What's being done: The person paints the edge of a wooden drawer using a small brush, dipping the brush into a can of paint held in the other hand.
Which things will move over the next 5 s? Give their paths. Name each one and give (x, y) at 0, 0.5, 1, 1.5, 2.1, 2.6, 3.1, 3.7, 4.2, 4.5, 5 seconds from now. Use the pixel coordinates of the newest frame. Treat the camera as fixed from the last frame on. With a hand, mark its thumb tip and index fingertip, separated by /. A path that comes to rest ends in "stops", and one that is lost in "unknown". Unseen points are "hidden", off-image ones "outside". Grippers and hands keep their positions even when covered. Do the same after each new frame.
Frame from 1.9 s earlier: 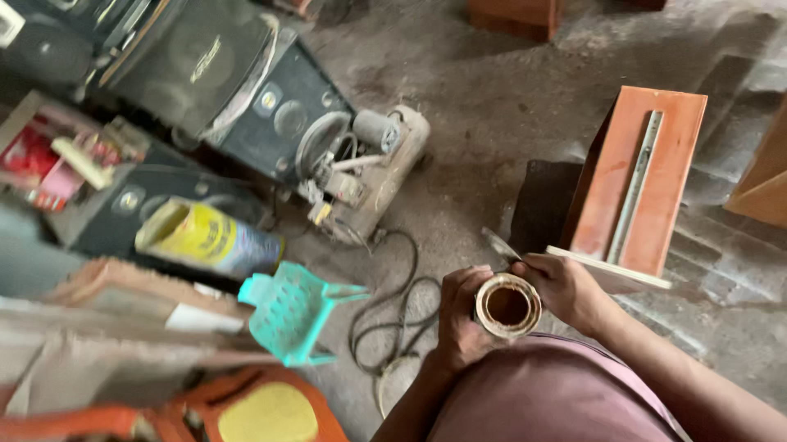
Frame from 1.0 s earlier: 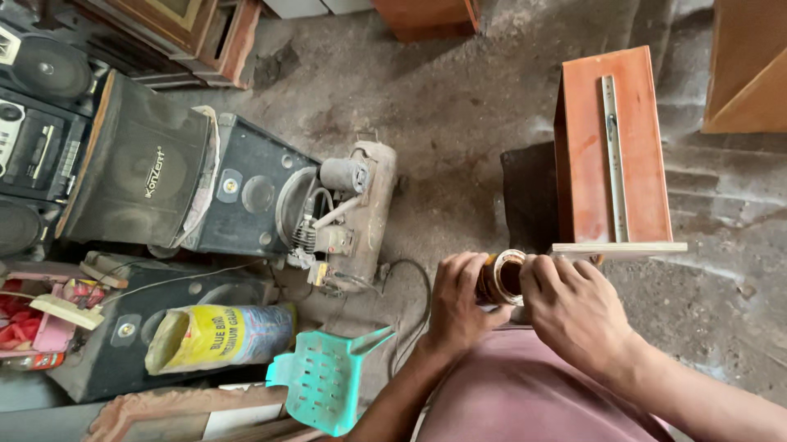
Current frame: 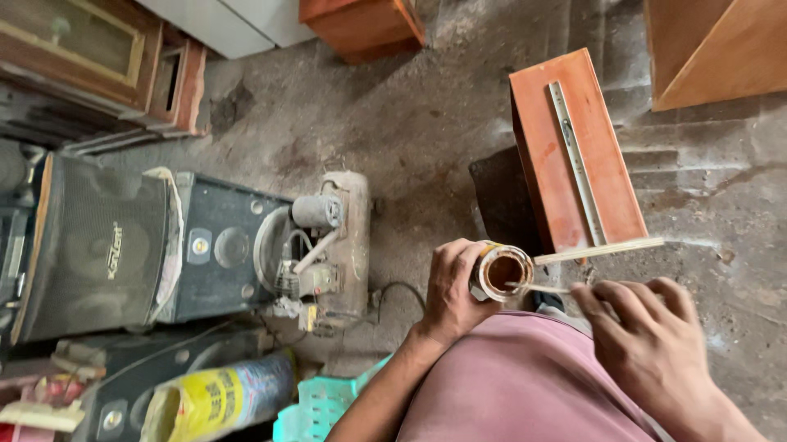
small open paint can: (503, 273) (405, 277) (408, 294) (499, 311) (518, 289) (491, 290) (469, 290) stops
small flat brush-like applicator: (544, 289) (454, 306) (403, 290) (519, 296) (565, 320) (604, 301) (582, 252) (584, 259) (584, 261) (576, 260) (570, 262)
left hand: (503, 291)/(485, 242) (415, 294)/(390, 250) (415, 323)/(393, 264) (491, 333)/(480, 281) (520, 311)/(500, 264) (496, 312)/(475, 264) (480, 316)/(455, 263) stops
right hand: (600, 316)/(572, 281) (506, 346)/(484, 300) (434, 327)/(419, 281) (538, 317)/(530, 300) (608, 335)/(605, 326) (619, 321)/(619, 308) (590, 276)/(587, 258) (593, 284)/(588, 267) (597, 286)/(592, 269) (588, 283)/(583, 267) (586, 284)/(578, 270)

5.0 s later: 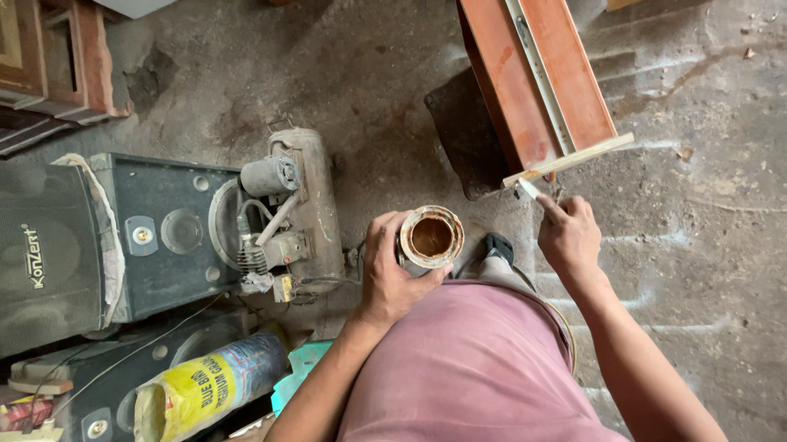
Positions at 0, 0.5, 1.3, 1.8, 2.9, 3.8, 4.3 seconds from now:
small flat brush-like applicator: (532, 192) (548, 182) (536, 186) (538, 187) (520, 194) (538, 186) (524, 193)
right hand: (550, 211)/(541, 199) (559, 203)/(552, 191) (542, 212)/(540, 194) (550, 214)/(542, 198) (534, 218)/(525, 204) (551, 212)/(543, 198) (536, 219)/(530, 199)

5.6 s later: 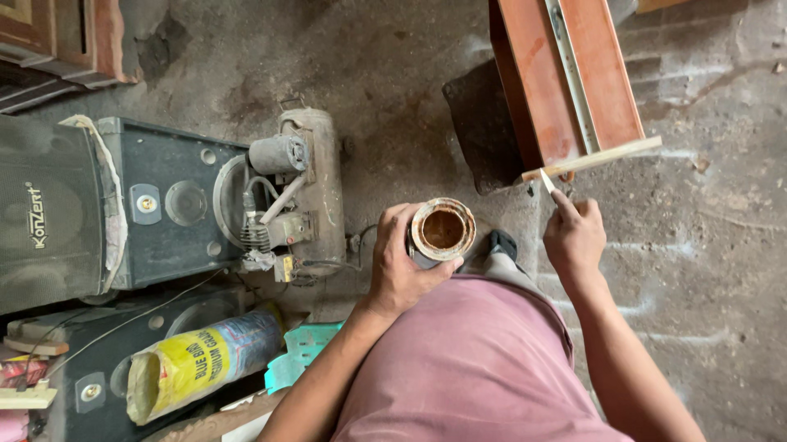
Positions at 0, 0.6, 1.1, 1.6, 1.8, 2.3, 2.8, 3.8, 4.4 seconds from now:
small flat brush-like applicator: (550, 185) (562, 182) (569, 195) (578, 176) (580, 169) (573, 170) (581, 174) (561, 178) (576, 193)
left hand: (456, 258)/(424, 206) (453, 258)/(421, 206) (451, 259)/(415, 208) (444, 261)/(406, 211) (444, 263)/(407, 212) (448, 262)/(414, 210) (451, 260)/(418, 209) stops
right hand: (553, 212)/(549, 195) (565, 210)/(564, 193) (596, 211)/(575, 194) (591, 177)/(596, 169) (589, 175)/(592, 168) (582, 193)/(580, 179) (586, 202)/(582, 187) (560, 203)/(555, 189) (568, 209)/(567, 196)

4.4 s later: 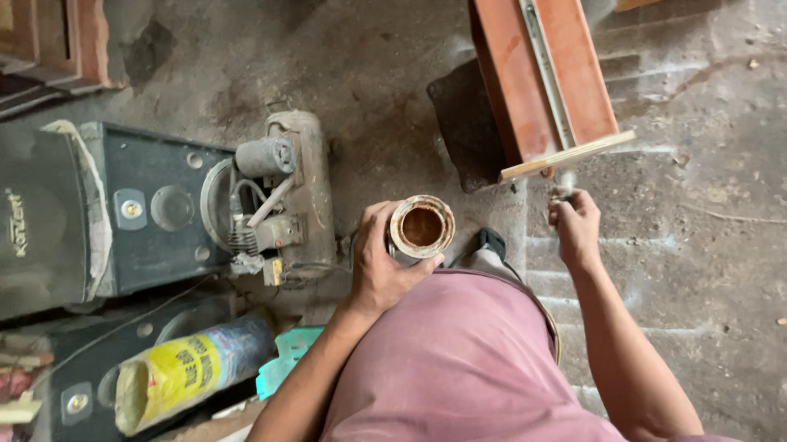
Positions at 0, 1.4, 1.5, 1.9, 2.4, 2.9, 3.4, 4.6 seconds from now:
small flat brush-like applicator: (561, 193) (572, 195) (573, 187) (565, 169) (575, 165) (546, 178) (570, 175) (606, 164)
right hand: (553, 208)/(552, 195) (577, 217)/(579, 195) (578, 210)/(581, 188) (563, 196)/(567, 174) (585, 185)/(581, 172) (563, 197)/(557, 186) (573, 194)/(568, 185) (613, 184)/(611, 173)

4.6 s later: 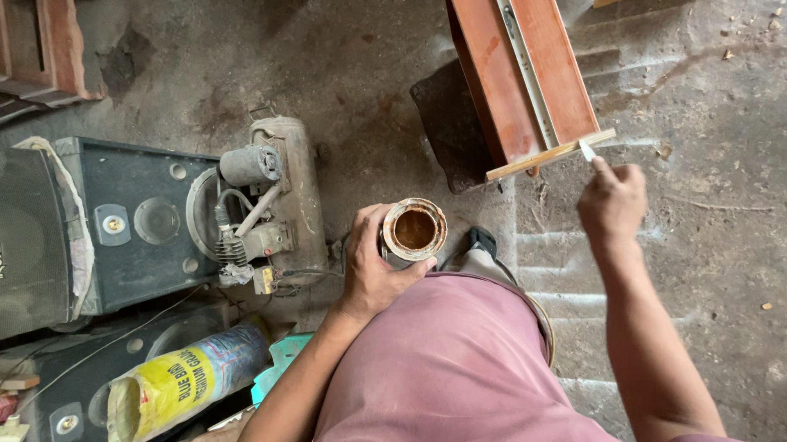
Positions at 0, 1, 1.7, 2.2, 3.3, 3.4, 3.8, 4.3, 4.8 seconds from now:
small flat brush-like applicator: (589, 153) (544, 170) (550, 173) (564, 171) (542, 165) (539, 173) (574, 161) (543, 173) (551, 167)
right hand: (597, 173)/(594, 161) (558, 182)/(551, 173) (564, 188)/(560, 176) (572, 197)/(567, 179) (559, 184)/(551, 174) (557, 186)/(548, 175) (582, 178)/(573, 170) (569, 184)/(559, 173) (564, 183)/(555, 174)

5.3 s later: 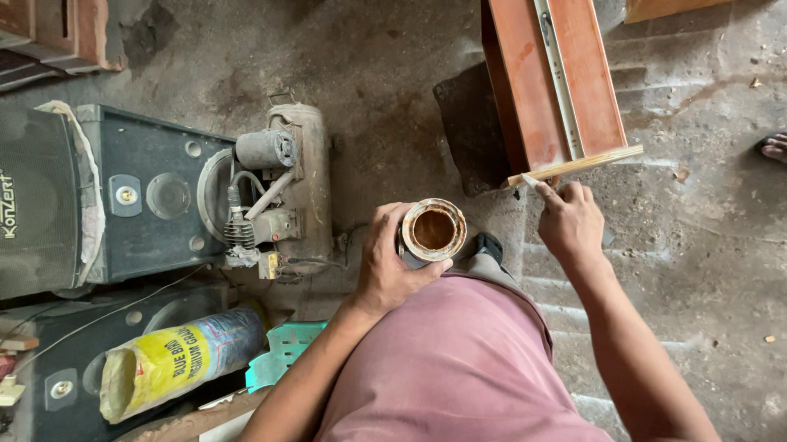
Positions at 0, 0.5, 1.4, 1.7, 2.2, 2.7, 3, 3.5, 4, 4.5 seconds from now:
small open paint can: (432, 232) (430, 231) (431, 236) (427, 237) (428, 239) (396, 242) (346, 252) (343, 270) (341, 265) (432, 241)
small flat brush-like applicator: (532, 183) (522, 190) (552, 170) (538, 180) (539, 178) (522, 174) (545, 199) (486, 275) (323, 277) (439, 244)
left hand: (447, 260)/(415, 206) (445, 260)/(412, 206) (444, 265)/(412, 211) (441, 264)/(411, 213) (443, 268)/(409, 215) (416, 268)/(376, 222) (368, 265)/(331, 237) (358, 287)/(322, 249) (362, 288)/(318, 245) (448, 267)/(406, 216)
right hand: (551, 203)/(538, 186) (546, 207)/(533, 193) (575, 191)/(555, 173) (553, 204)/(544, 189) (545, 202)/(539, 187) (532, 201)/(522, 184) (555, 216)/(549, 200) (496, 285)/(492, 271) (362, 309)/(343, 260) (501, 245)/(487, 228)

